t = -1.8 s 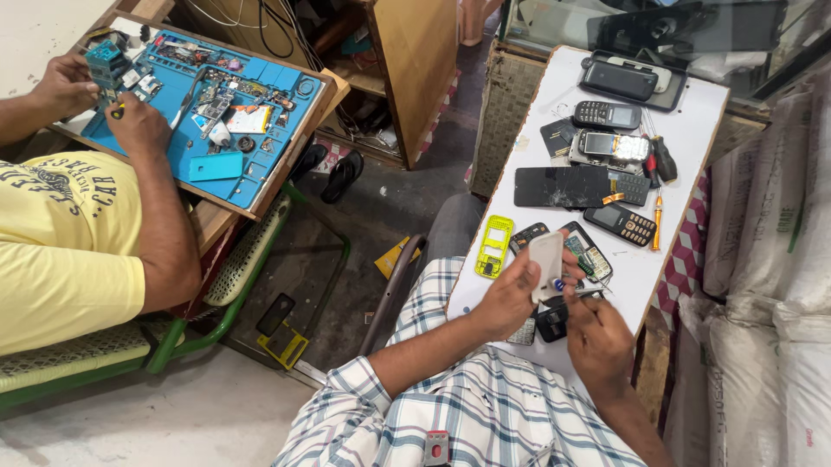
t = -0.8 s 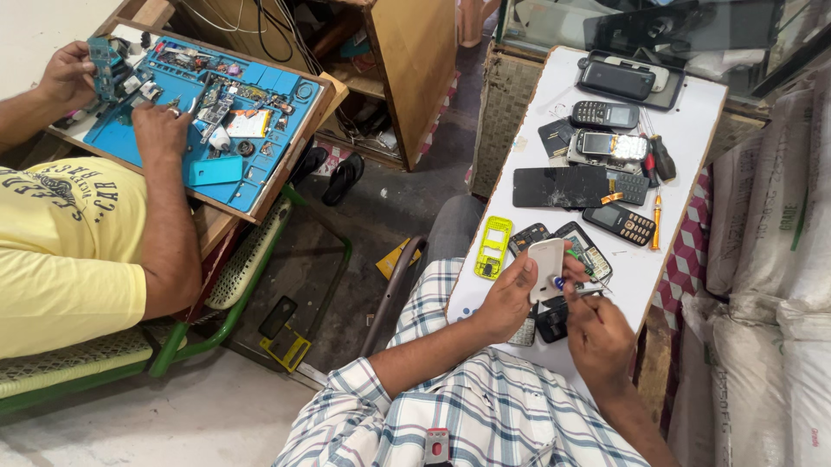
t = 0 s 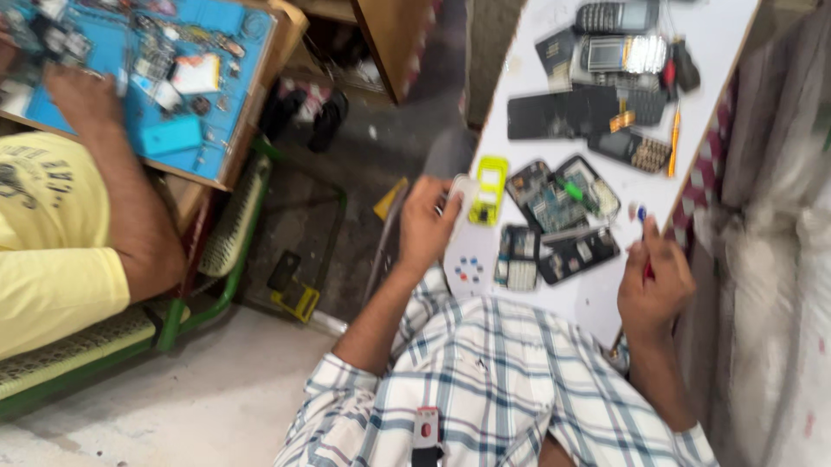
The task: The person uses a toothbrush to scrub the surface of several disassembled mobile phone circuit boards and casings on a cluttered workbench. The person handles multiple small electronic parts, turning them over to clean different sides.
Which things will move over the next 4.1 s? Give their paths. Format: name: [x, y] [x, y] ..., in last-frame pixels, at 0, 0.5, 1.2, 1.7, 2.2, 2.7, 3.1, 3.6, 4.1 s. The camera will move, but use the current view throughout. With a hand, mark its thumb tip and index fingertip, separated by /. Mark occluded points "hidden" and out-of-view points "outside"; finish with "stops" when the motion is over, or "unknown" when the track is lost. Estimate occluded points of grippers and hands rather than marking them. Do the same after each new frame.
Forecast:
blue and white toothbrush: [644, 233] [646, 244] [638, 229] [642, 225] [678, 182] [669, 115] [613, 58] [632, 47] [569, 235]
white phone back cover: [457, 197] [471, 209] [478, 199] [479, 210] stops
black smartphone screen with orange ribbon: [562, 114] [562, 114] [562, 114] [562, 114] [566, 114] [538, 117] [562, 142] [560, 142] [539, 137]
phone circuit board with small display: [625, 53] [625, 53] [625, 53] [625, 53] [625, 53] [625, 53] [611, 61] [619, 50] [557, 232]
left hand: [459, 195]/[455, 190] [477, 201]/[462, 178] [487, 188]/[465, 163] [538, 156]/[534, 100] [538, 146]/[553, 82] [502, 155]/[514, 98] [531, 166]/[553, 119] [529, 165]/[548, 111] [550, 226]/[574, 219]
right hand: [640, 243]/[649, 219] [646, 236]/[653, 213] [630, 235]/[641, 213] [627, 234]/[642, 215] [659, 189]/[675, 166] [650, 134]/[676, 108] [608, 89]/[626, 39] [617, 80]/[635, 37] [562, 252]/[565, 212]

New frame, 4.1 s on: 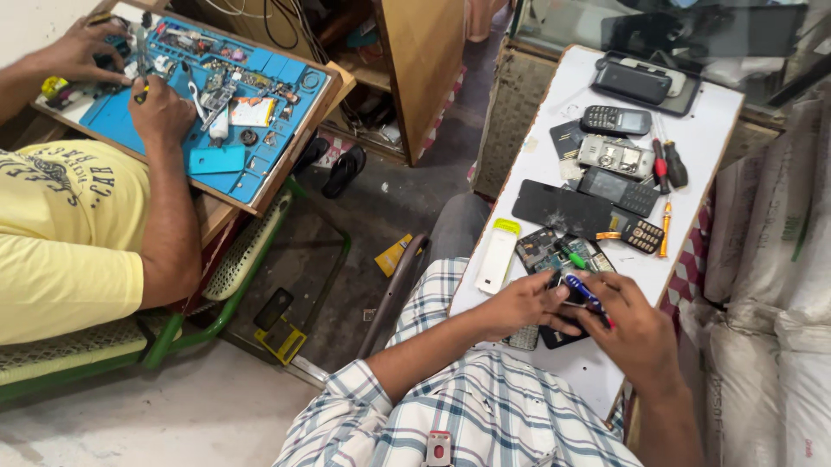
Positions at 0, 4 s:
phone circuit board with small display: [574, 291] [572, 322]
left hand: [567, 285]/[586, 284] [549, 300]/[569, 300]

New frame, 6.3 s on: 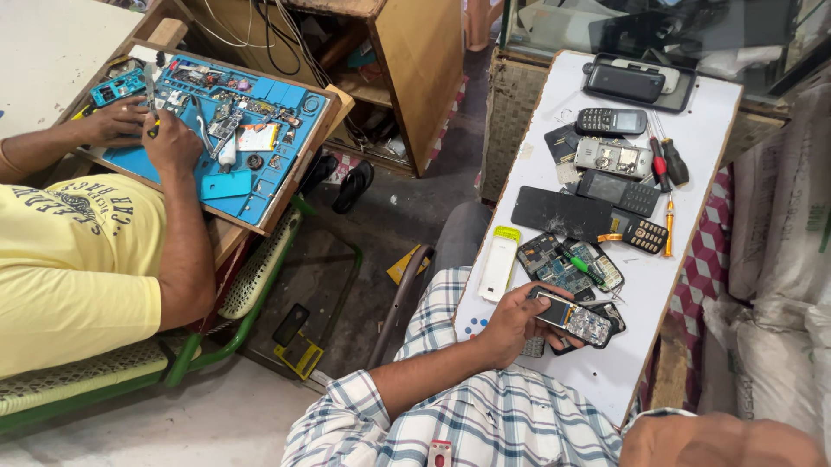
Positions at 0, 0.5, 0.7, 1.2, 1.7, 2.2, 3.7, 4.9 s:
blue and white toothbrush: hidden hidden hidden [741, 456] [766, 461] [792, 466] hidden [773, 456]
right hand: [751, 455]/outside [756, 454]/[719, 459] unknown

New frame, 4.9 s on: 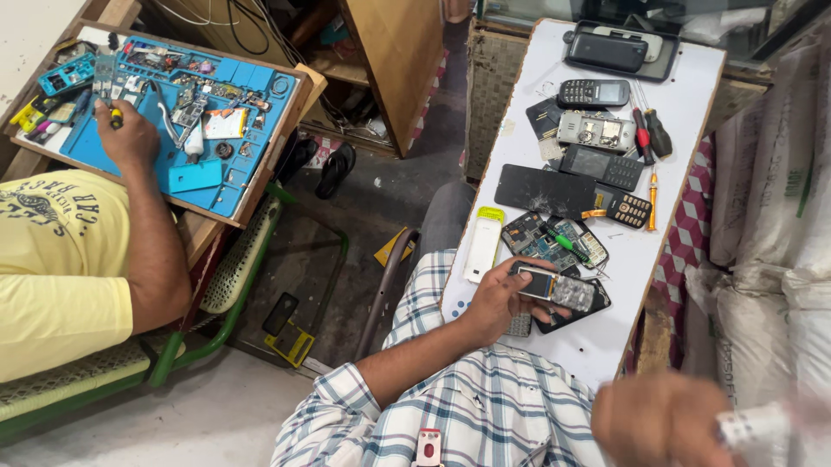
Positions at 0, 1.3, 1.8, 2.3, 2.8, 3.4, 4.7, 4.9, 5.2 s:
blue and white toothbrush: [753, 425] [592, 274] [615, 289] [620, 302] [616, 295] [576, 272] [573, 278] stops
phone circuit board with small display: [553, 287] [553, 276] [561, 305] [565, 296] [555, 291] [546, 275] [541, 280] stops
left hand: [527, 270]/[549, 264] [531, 274]/[551, 260] [546, 287]/[559, 277] [553, 290]/[564, 274] [541, 276]/[558, 268] [541, 285]/[550, 257] [539, 289]/[551, 260] stops
right hand: [717, 420]/[679, 438] [592, 289]/[600, 257] [580, 295]/[587, 281] [586, 295]/[588, 298] [599, 297]/[592, 286] [565, 303]/[574, 265] stops

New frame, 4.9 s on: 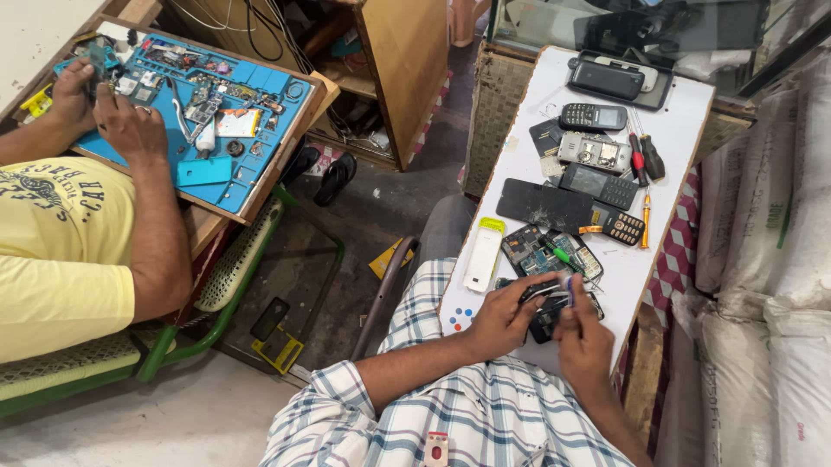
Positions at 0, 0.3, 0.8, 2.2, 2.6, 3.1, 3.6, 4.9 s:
left hand: [540, 301]/[554, 275] [540, 302]/[554, 277] [540, 303]/[555, 277] [542, 307]/[550, 281] [546, 309]/[548, 287] [545, 311]/[562, 274] [545, 311]/[562, 273] [551, 316]/[568, 280]
right hand: [562, 314]/[574, 281] [563, 314]/[574, 282] [560, 316]/[569, 283] [564, 316]/[575, 284] [558, 319]/[569, 285] [567, 315]/[575, 284] [569, 317]/[574, 286] [576, 316]/[578, 306]

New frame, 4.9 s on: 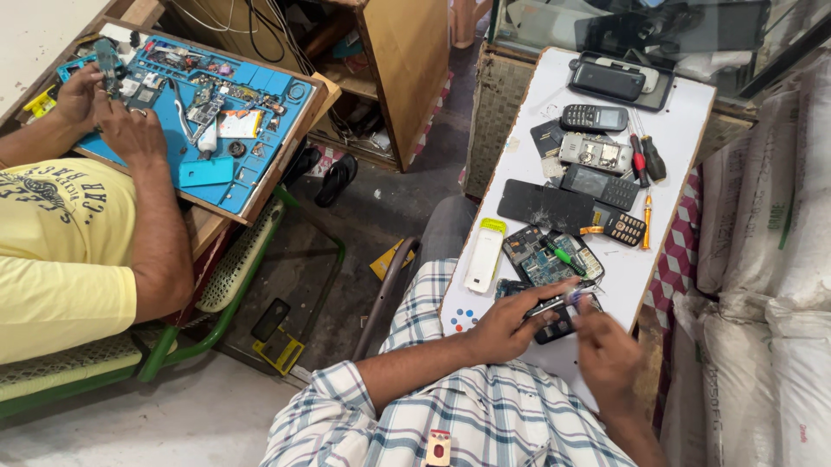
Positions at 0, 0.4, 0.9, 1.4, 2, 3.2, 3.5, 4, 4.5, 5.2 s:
blue and white toothbrush: [578, 301] [579, 299] [609, 289] [561, 307] [559, 304] [563, 298] [592, 302] [550, 313] [624, 322] [591, 298]
phone circuit board with small display: [551, 302] [552, 305] [557, 301] [548, 304] [547, 303] [556, 293] [546, 284] [555, 284] [575, 313] [559, 303]
left hand: [553, 317]/[570, 281] [553, 318]/[573, 283] [548, 317]/[567, 282] [544, 316]/[564, 279] [544, 312]/[565, 276] [543, 297]/[562, 277] [528, 281]/[547, 267] [539, 284]/[555, 266] [562, 310]/[576, 297] [556, 320]/[570, 291]
right hand: [578, 317]/[580, 307] [577, 323]/[578, 315] [594, 318]/[600, 303] [572, 317]/[570, 320] [571, 321]/[568, 312] [580, 317]/[576, 297] [590, 312]/[598, 289] [569, 325]/[563, 308] [599, 321]/[599, 305] [589, 316]/[593, 287]

